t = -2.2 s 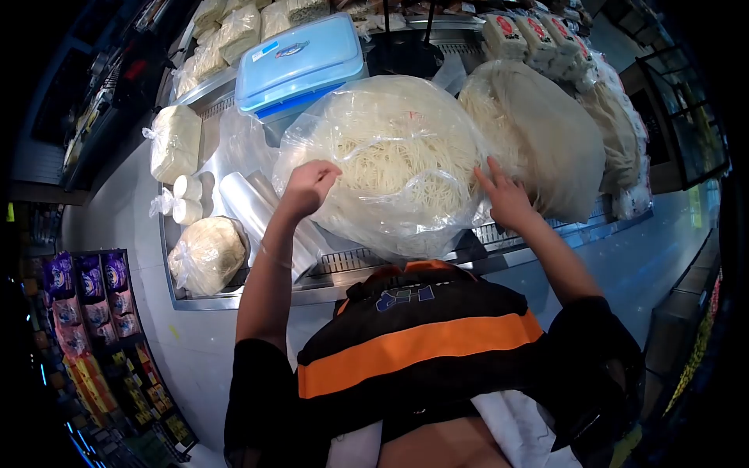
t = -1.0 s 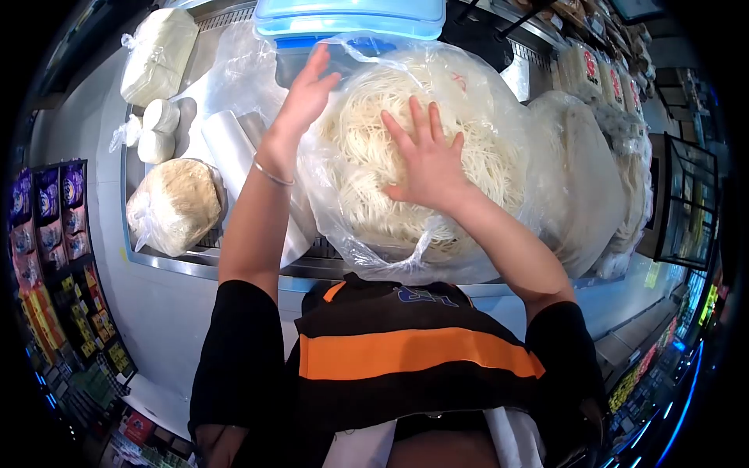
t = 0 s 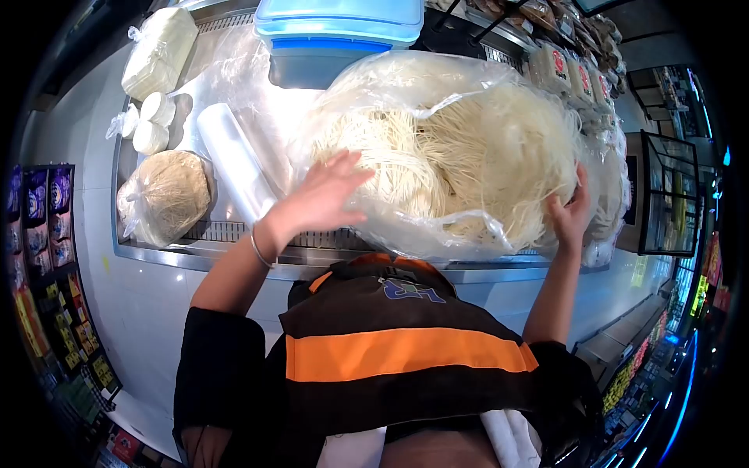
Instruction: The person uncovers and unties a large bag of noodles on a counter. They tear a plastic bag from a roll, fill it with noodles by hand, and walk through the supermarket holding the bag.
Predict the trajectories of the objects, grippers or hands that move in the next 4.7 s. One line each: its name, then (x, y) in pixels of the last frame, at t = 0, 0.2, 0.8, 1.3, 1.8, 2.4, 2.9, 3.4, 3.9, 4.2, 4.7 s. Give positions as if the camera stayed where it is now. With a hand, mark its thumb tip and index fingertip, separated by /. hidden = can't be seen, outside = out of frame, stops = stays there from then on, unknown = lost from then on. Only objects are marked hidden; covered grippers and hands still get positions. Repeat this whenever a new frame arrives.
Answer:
large clear bag of white noodles: (439, 154) (408, 160) (409, 153) stops
roll of plastic bags: (240, 167) (240, 167) (247, 182) (260, 201) (269, 192) (291, 186) (297, 186) (291, 185) (297, 183) (280, 201) (280, 201)
small clear plastic bag: hidden hidden hidden hidden hidden (399, 154) (381, 169) (374, 166) (456, 176) (517, 244) (360, 249)
left hand: (356, 209)/(373, 160) (359, 247)/(367, 214) (261, 180)/(238, 178) (242, 205)/(267, 198) (249, 196)/(273, 189) (258, 110)/(246, 99) (260, 115)/(250, 110) (258, 116)/(242, 116) (267, 113)/(249, 112) (296, 150)/(273, 65) (192, 213)/(221, 187)
right hand: (554, 192)/(571, 160) (476, 186)/(479, 138) (319, 268)/(309, 239) (267, 220)/(288, 228) (252, 233)/(266, 231) (579, 215)/(559, 202) (293, 99)/(285, 71) (303, 105)/(304, 98) (577, 166)/(568, 176) (581, 272)/(577, 261) (534, 196)/(507, 185)

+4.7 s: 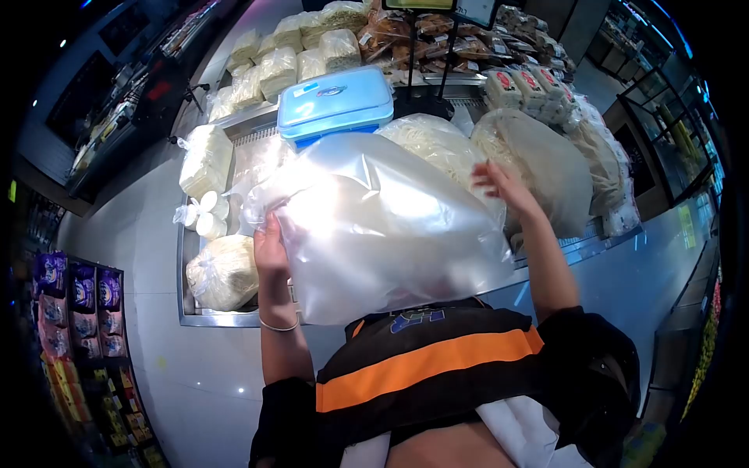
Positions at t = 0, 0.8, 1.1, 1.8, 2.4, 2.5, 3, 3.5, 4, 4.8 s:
small clear plastic bag: (380, 228) (363, 260) (374, 244) (381, 234) (406, 255) (337, 271) (309, 270) (312, 292) (301, 287) (318, 249)
round bundle of white noodles: hidden hidden hidden hidden hidden hidden (425, 191) (410, 187) (432, 176) (400, 181)
left hand: (271, 215)/(288, 202) (396, 244)/(402, 255) (321, 253)/(332, 261) (316, 260)/(321, 260) (268, 318)/(286, 271) (231, 329)/(229, 277) (364, 249)/(344, 223) (374, 271)/(368, 253) (321, 250)/(313, 233) (386, 212)/(369, 200)
right hand: (486, 161)/(474, 170) (400, 257)/(416, 256) (416, 213)/(419, 222) (444, 179)/(433, 166) (488, 181)/(472, 196) (450, 212)/(443, 221) (450, 128)/(460, 113) (424, 178)/(434, 126) (475, 192)/(464, 149) (419, 177)/(423, 139)

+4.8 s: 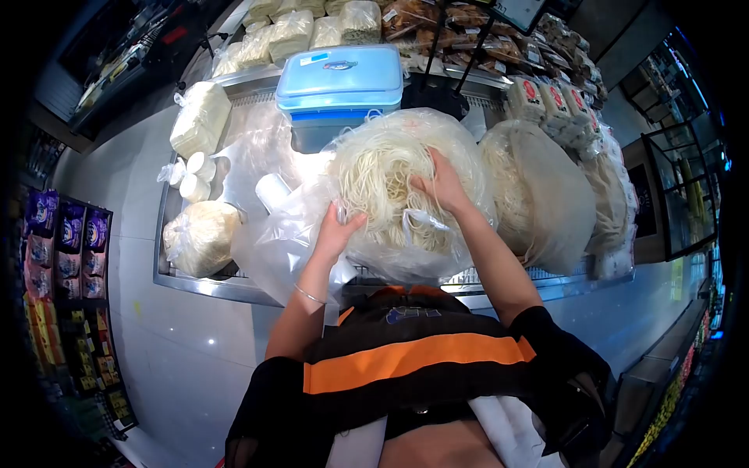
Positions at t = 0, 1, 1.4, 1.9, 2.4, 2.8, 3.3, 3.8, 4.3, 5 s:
small clear plastic bag: (287, 240) (270, 226) (348, 141) (440, 100) (443, 133) (433, 111) (407, 104) (413, 178) (412, 188) (409, 182)
round bundle of white noodles: (384, 187) (438, 178) (446, 225) (480, 177) (476, 173) (490, 166) (454, 166) (398, 174) (395, 189) (416, 170)
left hand: (364, 215)/(351, 196) (245, 200)/(260, 190) (415, 106)/(404, 119) (355, 196)/(358, 180) (443, 266)/(435, 272) (401, 247)/(398, 233) (391, 150)/(398, 134) (411, 224)/(416, 226) (336, 217)/(345, 223) (327, 139)/(344, 147)
right hand: (408, 184)/(422, 141) (487, 184)/(489, 155) (470, 213)/(465, 141) (487, 152)/(503, 116) (486, 138)/(474, 128) (518, 143)/(499, 126) (511, 150)/(486, 127) (426, 122)/(415, 126) (429, 223)/(443, 185) (453, 172)/(454, 134)

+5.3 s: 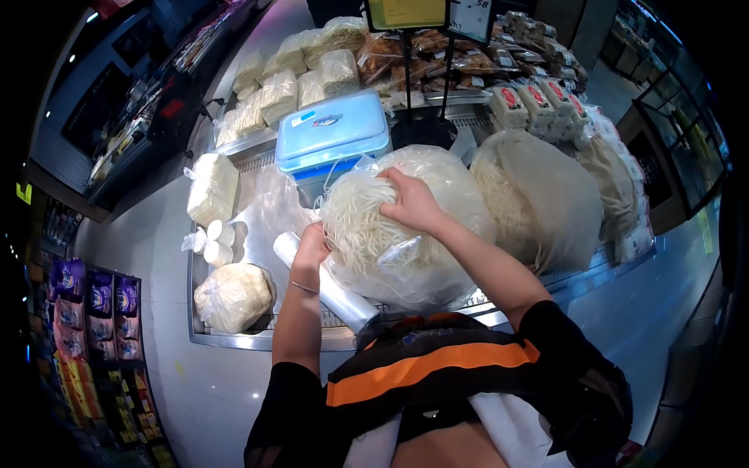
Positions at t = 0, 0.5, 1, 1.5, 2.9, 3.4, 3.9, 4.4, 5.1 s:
small clear plastic bag: (386, 220) (402, 221) (391, 221) (368, 214) (333, 214) (312, 223) (295, 246) (300, 249) (289, 250)
round bundle of white noodles: (363, 214) (395, 225) (385, 227) (364, 219) (326, 206) (313, 222) (297, 246) (300, 253) (287, 254)
left hand: (328, 214)/(341, 216) (350, 207)/(337, 194) (362, 211)/(369, 207) (410, 248)/(405, 227) (312, 220)/(296, 212) (348, 249)/(345, 236) (290, 289)/(272, 284) (245, 265)/(247, 273) (264, 256)/(258, 253)
right hand: (389, 205)/(386, 179) (446, 248)/(447, 206) (370, 252)/(368, 236) (357, 189)/(361, 177) (341, 152)/(343, 159) (332, 190)/(340, 191) (293, 211)/(297, 211) (315, 213)/(323, 209) (469, 328)/(474, 315)

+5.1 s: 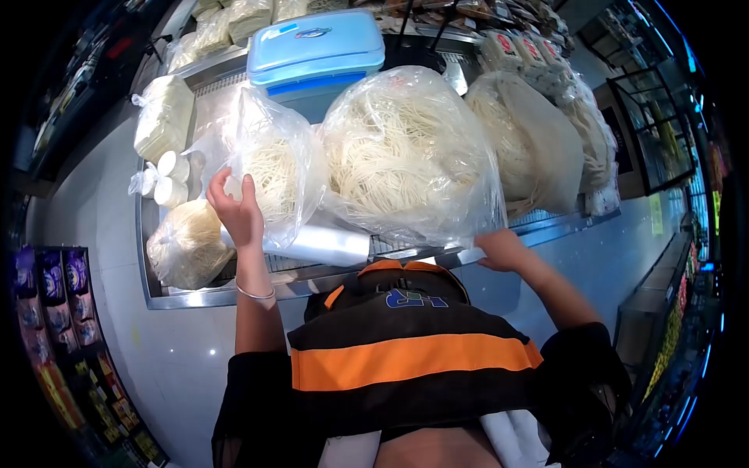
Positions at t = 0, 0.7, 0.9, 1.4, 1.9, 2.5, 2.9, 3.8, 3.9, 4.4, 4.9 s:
long bunch of white noodles: hidden hidden hidden hidden hidden (400, 159) (413, 169) (440, 142) (446, 134) (407, 151) (492, 131)
left hand: (247, 177)/(238, 174) (388, 231)/(386, 202) (408, 264)/(408, 249) (398, 262)/(394, 259) (396, 271)/(393, 263) (394, 204)/(386, 184) (404, 214)/(402, 192) (392, 232)/(393, 198) (394, 231)/(396, 197) (408, 216)/(390, 175) (405, 218)/(387, 175)
right hand: (480, 259)/(482, 246) (492, 123)/(500, 115) (414, 152)/(432, 136) (398, 190)/(402, 146) (451, 164)/(449, 130) (416, 187)/(434, 164) (425, 186)/(439, 162) (464, 163)/(461, 146) (468, 155)/(464, 140) (406, 177)/(420, 147) (518, 155)/(519, 129)

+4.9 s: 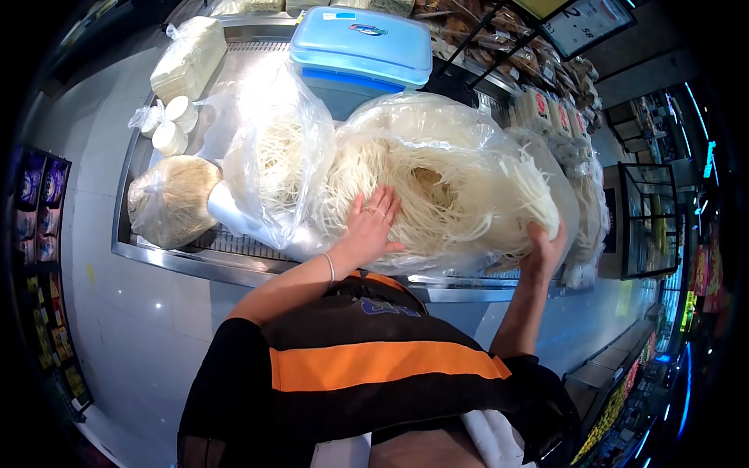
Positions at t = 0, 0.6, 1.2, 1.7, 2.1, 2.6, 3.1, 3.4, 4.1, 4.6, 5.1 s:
long bunch of white noodles: (515, 193) (431, 132) (413, 149) (441, 124) (530, 42) (541, 130) (520, 210) (608, 169) (677, 130) (682, 107) hidden
left hand: (401, 246)/(398, 199) (470, 213)/(464, 172) (411, 103)/(428, 98) (466, 16)/(480, 13) unknown
right hand: (532, 225)/(539, 200) (443, 163)/(461, 133) (482, 218)/(496, 202) (474, 195)/(482, 187) (526, 236)/(577, 182) (538, 179)/(558, 163) (525, 181)/(597, 158) (562, 170)/(626, 152) unknown

